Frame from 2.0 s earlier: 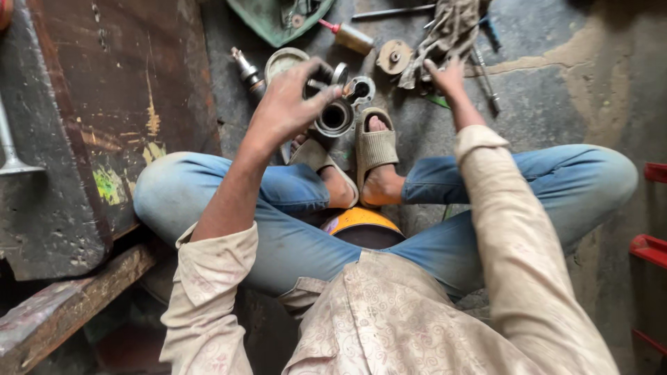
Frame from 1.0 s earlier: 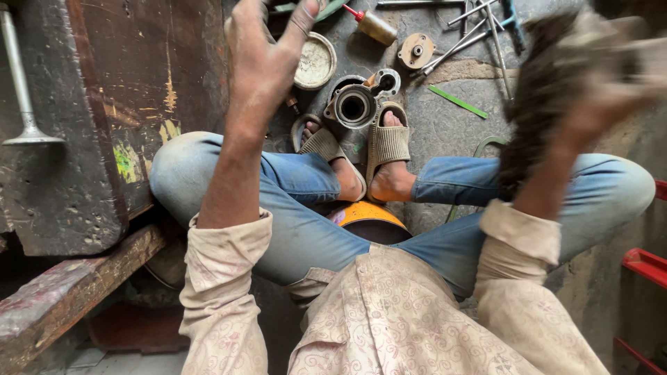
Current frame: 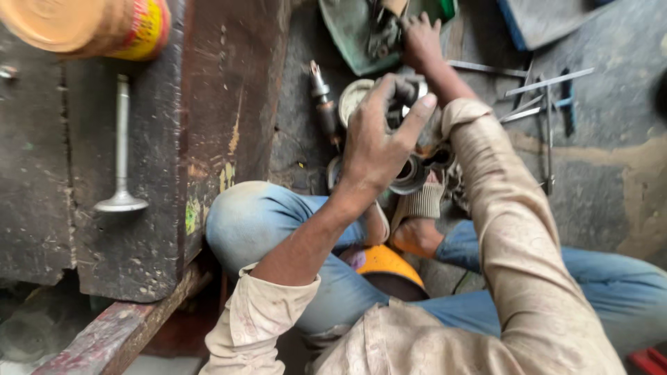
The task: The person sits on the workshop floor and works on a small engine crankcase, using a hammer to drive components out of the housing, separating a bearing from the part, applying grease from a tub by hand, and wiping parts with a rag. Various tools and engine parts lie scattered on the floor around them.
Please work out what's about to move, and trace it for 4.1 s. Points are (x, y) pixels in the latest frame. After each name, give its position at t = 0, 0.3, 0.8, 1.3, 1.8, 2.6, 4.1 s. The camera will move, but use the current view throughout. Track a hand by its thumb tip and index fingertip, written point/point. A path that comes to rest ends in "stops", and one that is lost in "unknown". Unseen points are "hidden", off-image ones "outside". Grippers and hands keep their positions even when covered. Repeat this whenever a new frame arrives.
steel bearing assembly: (413, 94) (412, 87) (422, 83) (414, 84) (421, 75) (462, 166) (464, 199)
greasy beige rag: (456, 187) (456, 187) (456, 187) (482, 198) (464, 200) (469, 220) (477, 197)
left hand: (427, 100)/(413, 96) (426, 94)/(413, 93) (440, 91)/(424, 91) (431, 86)/(415, 84) (438, 84)/(420, 83) (483, 195)/(482, 158) (481, 212)/(482, 193)
right hand: (385, 46)/(389, 11) (385, 33)/(386, 17) (468, 130)/(475, 121) (456, 165)/(476, 147) (468, 153)/(479, 150) (489, 185)/(492, 173) (483, 200)/(477, 200)

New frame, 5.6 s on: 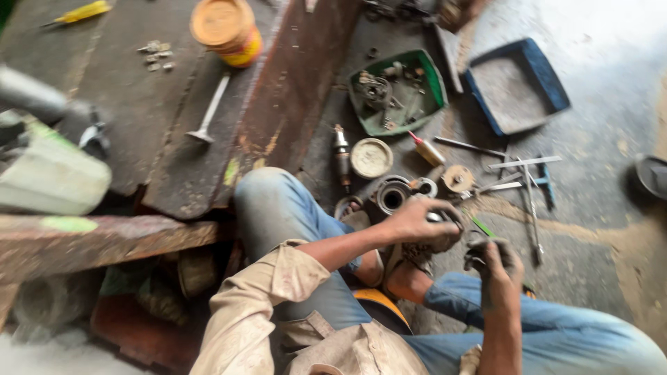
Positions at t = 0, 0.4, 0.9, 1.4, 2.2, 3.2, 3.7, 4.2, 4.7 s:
steel bearing assembly: (439, 218) (447, 240) (431, 273) (431, 272) hidden hidden hidden hidden hidden
greasy beige rag: (429, 244) (438, 260) (456, 262) (444, 253) (446, 228) (447, 229) (455, 225) stops
left hand: (456, 234)/(460, 225) (460, 253)/(464, 250) (453, 266)/(454, 270) (463, 273)/(461, 271) (455, 243)/(452, 230) (464, 245)/(463, 228) (456, 247)/(458, 230) (455, 243)/(458, 230) (458, 241)/(456, 230)
right hand: (488, 245)/(481, 245) (494, 238)/(487, 240) (472, 248)/(470, 244) (454, 266)/(459, 260) (481, 241)/(472, 243) (503, 243)/(489, 252) (502, 238)/(490, 251) (495, 241)/(482, 245) (511, 239)/(500, 247)

